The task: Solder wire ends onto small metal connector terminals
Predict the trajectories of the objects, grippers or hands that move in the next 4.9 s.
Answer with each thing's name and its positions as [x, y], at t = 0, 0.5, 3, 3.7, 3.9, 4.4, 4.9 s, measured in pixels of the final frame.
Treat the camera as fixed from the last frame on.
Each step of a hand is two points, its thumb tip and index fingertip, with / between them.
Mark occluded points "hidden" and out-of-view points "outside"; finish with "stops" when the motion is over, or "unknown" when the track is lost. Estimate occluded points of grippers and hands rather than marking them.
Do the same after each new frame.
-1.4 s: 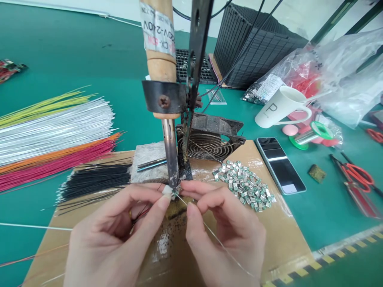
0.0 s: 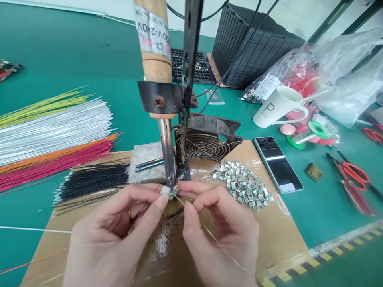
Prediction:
left hand: [161, 199]/[154, 202] [166, 200]/[152, 193] [165, 198]/[155, 199] [165, 200]/[157, 199] [165, 200]/[157, 199] [162, 198]/[151, 196] unknown

